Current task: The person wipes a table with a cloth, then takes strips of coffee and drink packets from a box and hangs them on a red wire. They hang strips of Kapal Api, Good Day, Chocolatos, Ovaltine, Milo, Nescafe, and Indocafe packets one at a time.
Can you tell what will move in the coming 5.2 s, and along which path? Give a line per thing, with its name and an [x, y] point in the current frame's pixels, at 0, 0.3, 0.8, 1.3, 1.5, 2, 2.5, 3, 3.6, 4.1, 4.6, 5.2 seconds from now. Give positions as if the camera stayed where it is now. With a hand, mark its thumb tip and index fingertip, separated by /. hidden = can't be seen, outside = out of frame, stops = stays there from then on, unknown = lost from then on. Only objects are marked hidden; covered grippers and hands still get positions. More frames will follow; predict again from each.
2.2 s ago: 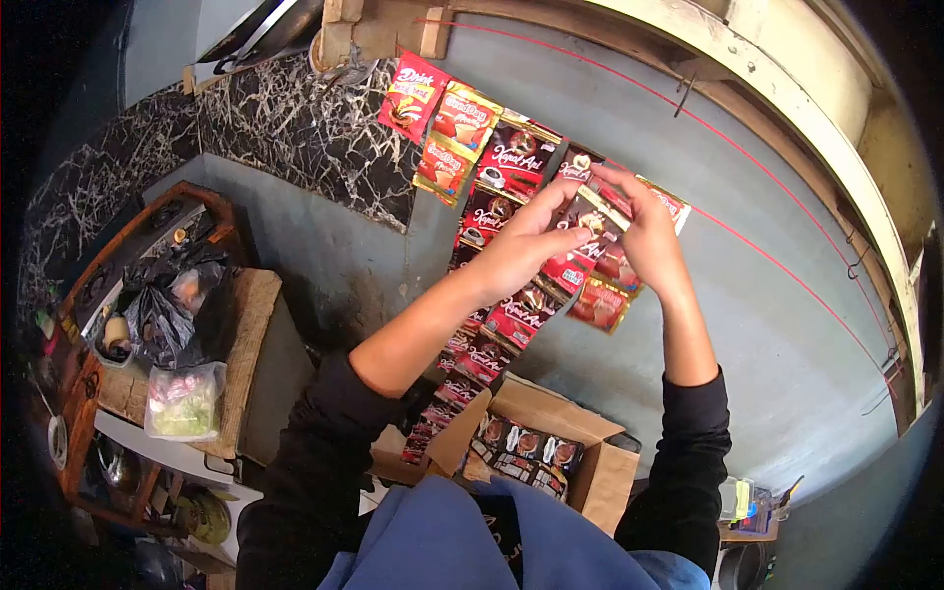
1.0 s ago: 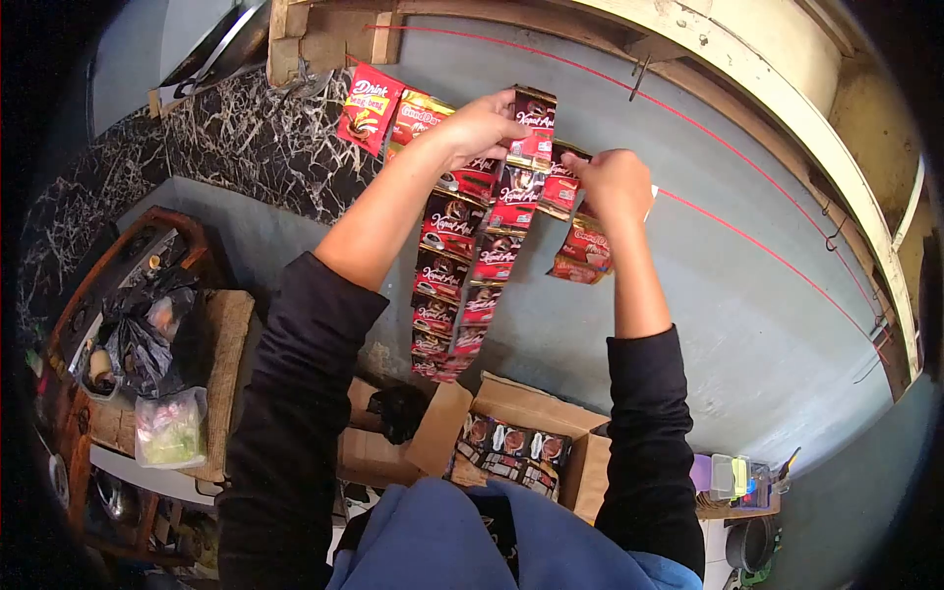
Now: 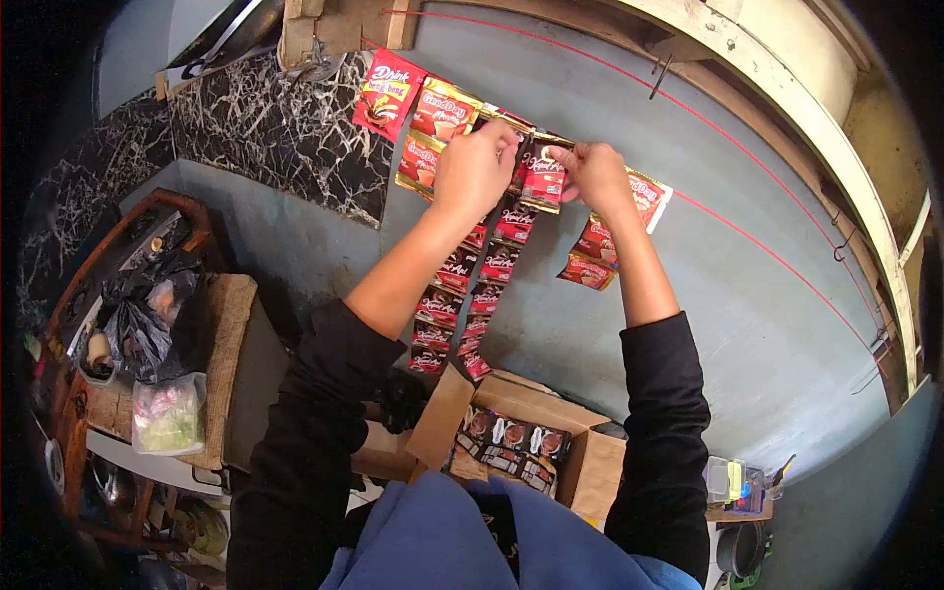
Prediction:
red Good Day packet strip: [608, 236] [608, 236] [608, 236] [608, 236] [608, 236] [604, 245] [572, 218] [582, 227] stops
Creamy Latte packet strip: [466, 465] [466, 465] [466, 465] [466, 465] [466, 465] [466, 465] [466, 465] [466, 465] [466, 465] [570, 445] [574, 456] [669, 423]
black Chocolatos packet strip: [512, 442] [512, 442] [512, 442] [512, 442] [512, 442] [512, 442] [512, 442] [512, 442] [513, 436] [523, 436] [521, 436] [638, 409]
left hand: [512, 152]/[509, 144] [540, 183]/[561, 142] [528, 167]/[559, 139] [513, 186]/[558, 143] [513, 205]/[553, 152] [546, 160]/[551, 142] [539, 155]/[551, 138] [471, 327]/[474, 311] [498, 467]/[504, 454] [515, 455]/[513, 441] [480, 437]/[466, 441] [589, 373]/[580, 352]
right hand: [550, 149]/[569, 175] [539, 179]/[563, 208] [510, 250]/[531, 239] [514, 261]/[520, 243] [509, 272]/[510, 260] [643, 185]/[649, 181] [616, 166]/[619, 167] [585, 359]/[590, 353] [535, 492]/[546, 482] [540, 490]/[548, 479] [544, 483]/[546, 480] [696, 385]/[679, 383]

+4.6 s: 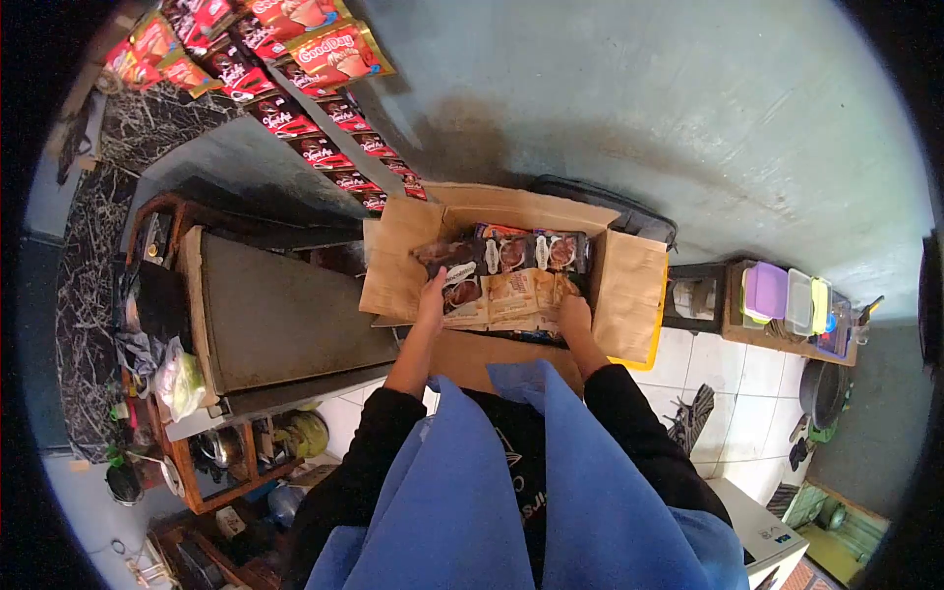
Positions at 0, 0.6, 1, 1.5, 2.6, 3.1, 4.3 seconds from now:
Creamy Latte packet strip: [513, 299] [599, 345] [542, 337] [543, 267] [407, 182] [285, 404] [170, 116]
black Chocolatos packet strip: [499, 257] [317, 296] hidden hidden [352, 486] [369, 474] [44, 329]
left hand: [448, 270]/[447, 274] [316, 209]/[328, 166] [529, 267]/[511, 213] [508, 250]/[490, 206] [232, 240]/[204, 187] [169, 494]/[132, 433] [76, 271]/[89, 233]
right hand: [561, 309]/[566, 302] [657, 164]/[615, 160] [550, 211]/[524, 200] unknown

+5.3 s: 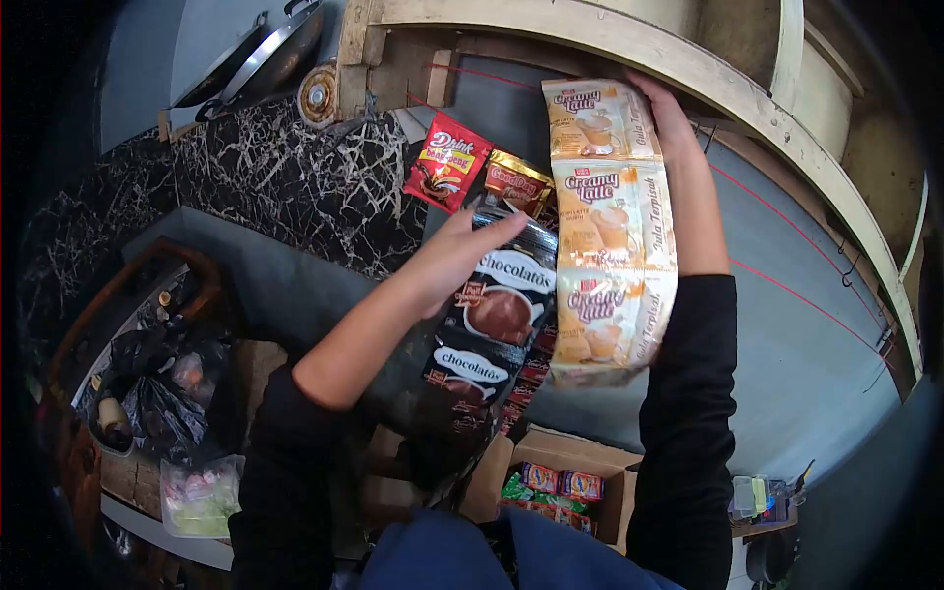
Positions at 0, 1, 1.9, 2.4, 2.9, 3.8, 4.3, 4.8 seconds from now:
Creamy Latte packet strip: [608, 229] [549, 228] [568, 119] [577, 144] [576, 134] [479, 96] [518, 250] [518, 250]
black Chocolatos packet strip: [487, 332] [476, 286] [450, 264] [511, 281] [467, 296] [427, 221] [427, 220] [667, 358]
left hand: [521, 220]/[530, 229] [568, 117]/[556, 141] [539, 49]/[513, 73] [554, 110]/[546, 119] [556, 137]/[551, 136] [442, 99]/[448, 71] [477, 74]/[485, 26] [740, 200]/[747, 154]
right hand: [617, 86]/[598, 87] [615, 85]/[597, 95] [669, 194]/[673, 198] [637, 85]/[637, 107] [602, 104]/[628, 101] [513, 92]/[511, 95] [504, 258]/[507, 211] [635, 422]/[615, 414]

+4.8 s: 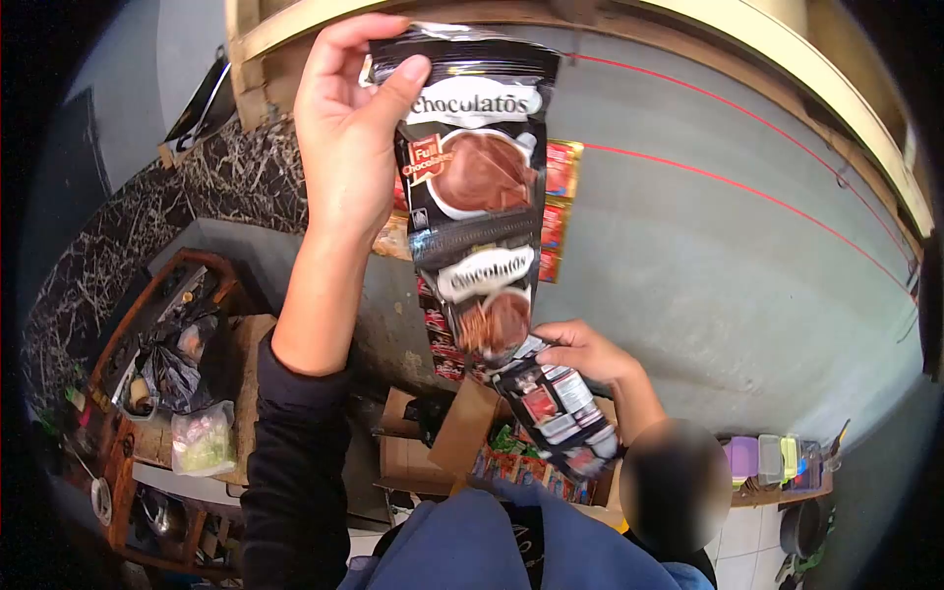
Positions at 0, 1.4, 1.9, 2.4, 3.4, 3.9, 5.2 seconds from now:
black Chocolatos packet strip: [487, 265] [666, 228] [704, 244] [739, 195] [643, 191] [659, 218] [600, 196]
left hand: [428, 61]/[399, 18] [775, 238]/[766, 195] [794, 115]/[777, 85] [737, 34]/[738, 34] [730, 90]/[721, 88] [676, 117]/[648, 113] [618, 168]/[615, 141]
right hand: [536, 356]/[518, 346] [789, 113]/[783, 103] [819, 167]/[795, 182] [776, 294]/[784, 294] [776, 188]/[777, 184] [752, 174]/[758, 170] [650, 124]/[665, 127]

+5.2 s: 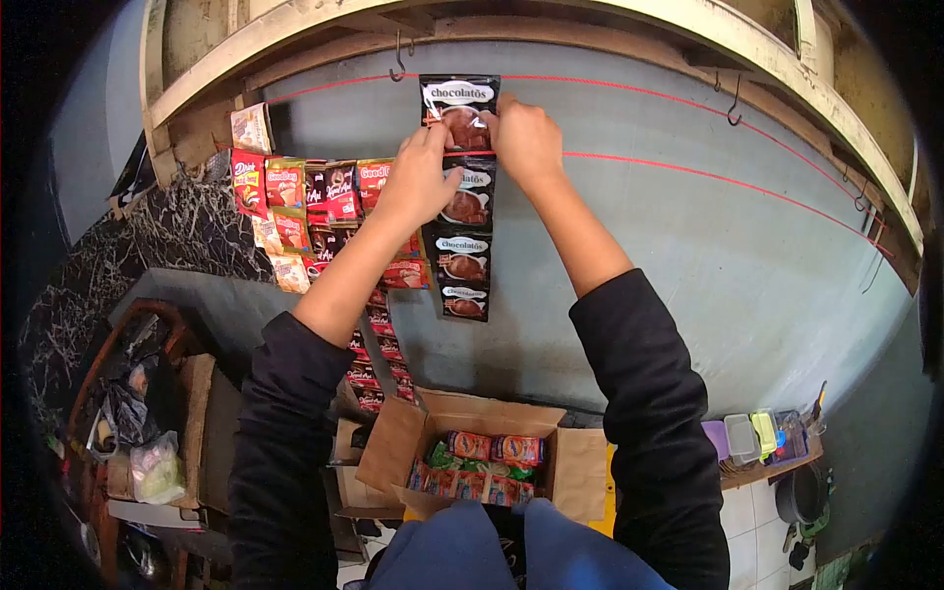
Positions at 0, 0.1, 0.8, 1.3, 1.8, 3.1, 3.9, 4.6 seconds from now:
orange Ovaltine packet strip: [496, 447] [496, 447] [496, 447] [496, 447] [495, 445] [423, 450] [357, 436] [404, 385]
blue Good Day packet strip: [472, 485] [472, 485] [472, 485] [472, 485] [472, 485] [472, 485] [467, 496] [526, 446]
left hand: [455, 166]/[446, 140] [458, 173]/[451, 145] [467, 470]/[463, 460] [439, 493]/[433, 498] [464, 441]/[461, 450] [328, 411]/[340, 401] [273, 426]/[269, 392] [304, 315]/[287, 257]
right hand: [485, 114]/[506, 113] [490, 124]/[504, 119] [504, 492]/[505, 492] [503, 461]/[502, 459] [531, 452]/[538, 458] [523, 477]/[524, 477] [456, 489]/[470, 481] [534, 430]/[528, 431]

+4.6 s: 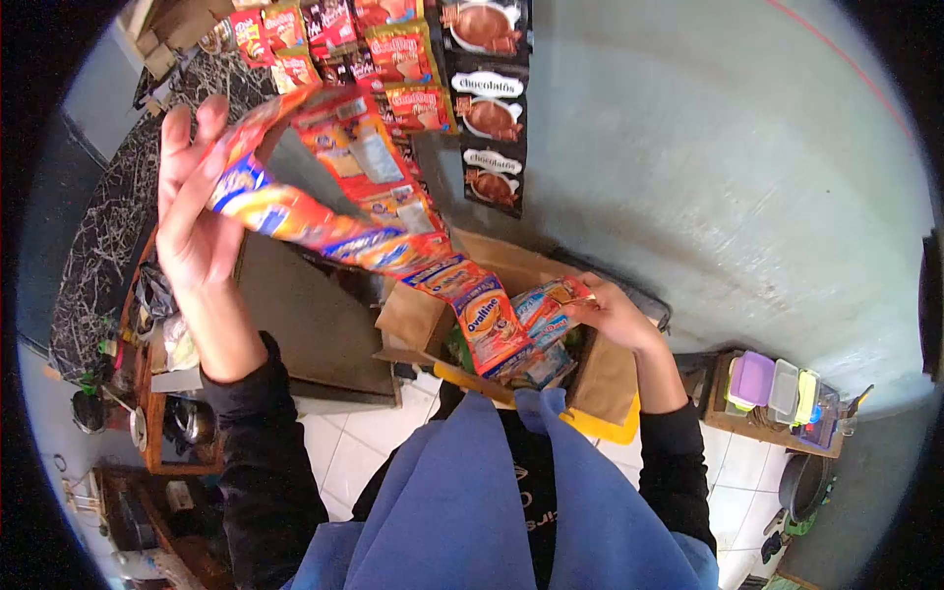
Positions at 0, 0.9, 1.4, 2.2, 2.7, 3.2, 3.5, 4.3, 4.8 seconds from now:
orange Ovaltine packet strip: [354, 236] [605, 257] [642, 178] [631, 115] [667, 140] [643, 147] [604, 128] [648, 105] [677, 154]
blue Good Day packet strip: [543, 327] [553, 326] [698, 295] [773, 202] [713, 239] [655, 293] [736, 269] [772, 285] [665, 131]
left hand: [211, 167]/[186, 111] [528, 331]/[505, 316] [432, 303]/[529, 229] unknown
right hand: [562, 307]/[558, 306] [573, 264]/[577, 239] [863, 121]/[865, 93] [825, 62]/[833, 62] [725, 136]/[725, 143] [673, 184]/[673, 193] [863, 185]/[859, 178] [838, 182]/[823, 192] unknown

